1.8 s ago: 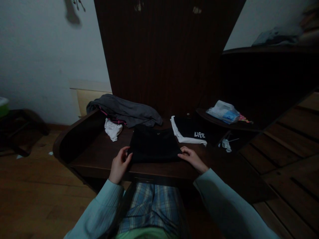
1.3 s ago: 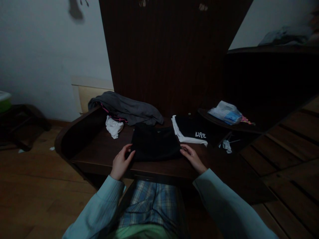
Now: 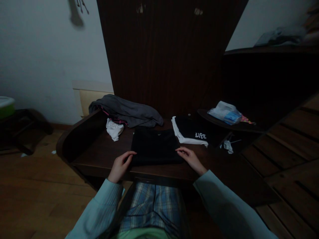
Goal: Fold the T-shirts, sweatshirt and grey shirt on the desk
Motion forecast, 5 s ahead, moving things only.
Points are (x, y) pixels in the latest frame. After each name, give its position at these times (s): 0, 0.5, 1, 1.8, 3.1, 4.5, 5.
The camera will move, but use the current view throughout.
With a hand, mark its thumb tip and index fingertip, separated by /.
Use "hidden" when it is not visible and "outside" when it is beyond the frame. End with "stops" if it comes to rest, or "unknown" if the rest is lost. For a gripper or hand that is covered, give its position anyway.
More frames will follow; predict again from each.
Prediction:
folded plain black sweatshirt: (156, 147) (154, 147) (154, 147) (154, 147) (151, 150) (191, 128) (193, 128)
left hand: (132, 156)/(136, 154) (131, 157)/(134, 157) (131, 156)/(133, 154) (133, 158)/(138, 151) (132, 149)/(134, 141) (186, 133)/(186, 128) (187, 139)/(186, 132)
right hand: (178, 152)/(175, 152) (176, 153)/(172, 148) (175, 153)/(173, 149) (175, 150)/(172, 144) (167, 148)/(171, 139) (203, 133)/(199, 129) (205, 131)/(208, 130)

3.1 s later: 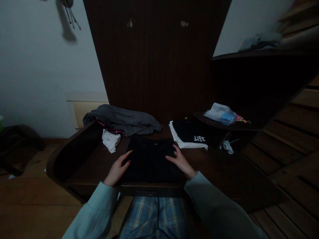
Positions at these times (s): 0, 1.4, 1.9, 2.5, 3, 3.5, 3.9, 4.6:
folded plain black sweatshirt: (151, 159) (189, 131) stops
left hand: (130, 161)/(132, 151) (185, 138)/(184, 132) (187, 144)/(185, 136) (162, 136)/(162, 132) (131, 132)/(125, 127) (132, 130)/(129, 130) (124, 127)/(126, 127) unknown
right hand: (167, 155)/(170, 145) (202, 136)/(197, 132) (204, 133)/(207, 132) (183, 136)/(182, 133) (184, 137)/(182, 135) stops

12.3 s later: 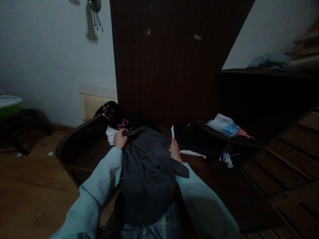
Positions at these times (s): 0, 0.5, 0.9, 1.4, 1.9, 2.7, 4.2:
grey shirt: (149, 172) (148, 172) (148, 176) (157, 167) (158, 170) (156, 167) (158, 169)
left hand: (125, 136)/(128, 132) (126, 131)/(126, 132) (114, 128)/(116, 128) (135, 137)/(133, 134) (132, 135)/(128, 133) (123, 125)/(121, 127) (116, 166)/(118, 154)
right hand: (167, 147)/(170, 138) (167, 146)/(169, 146) (177, 165)/(175, 163) (189, 126)/(188, 121) (148, 156)/(147, 147) (151, 165)/(147, 157) (198, 167)/(197, 165)

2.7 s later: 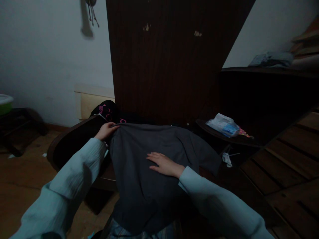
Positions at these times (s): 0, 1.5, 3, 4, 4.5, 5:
grey shirt: (156, 169) (158, 171) (153, 181) (153, 180) (147, 177) (152, 179)
left hand: (121, 126)/(119, 128) (114, 168)/(116, 156) (101, 146)/(94, 153) (98, 138)/(102, 137) (98, 135)/(96, 134) (103, 140)/(99, 138)
right hand: (150, 168)/(147, 158) (199, 169)/(198, 166) (148, 151)/(148, 145) (156, 142)/(153, 138) (163, 129)/(163, 129) (159, 138)/(160, 131)

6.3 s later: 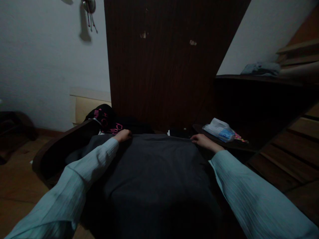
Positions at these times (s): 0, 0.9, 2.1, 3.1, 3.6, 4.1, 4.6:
grey shirt: (155, 181) (165, 183) (151, 184) (154, 182) (155, 185) stops
left hand: (131, 139)/(132, 139) (152, 142)/(150, 130) (89, 160)/(96, 160) (93, 147)/(105, 147) (107, 145)/(121, 144) (111, 172)/(115, 162) (104, 169)/(107, 168)
right hand: (193, 143)/(190, 143) (195, 130)/(195, 126) (155, 146)/(154, 142) (146, 152)/(144, 147) (146, 152)/(144, 147) (147, 149)/(144, 148) (147, 151)/(149, 153)

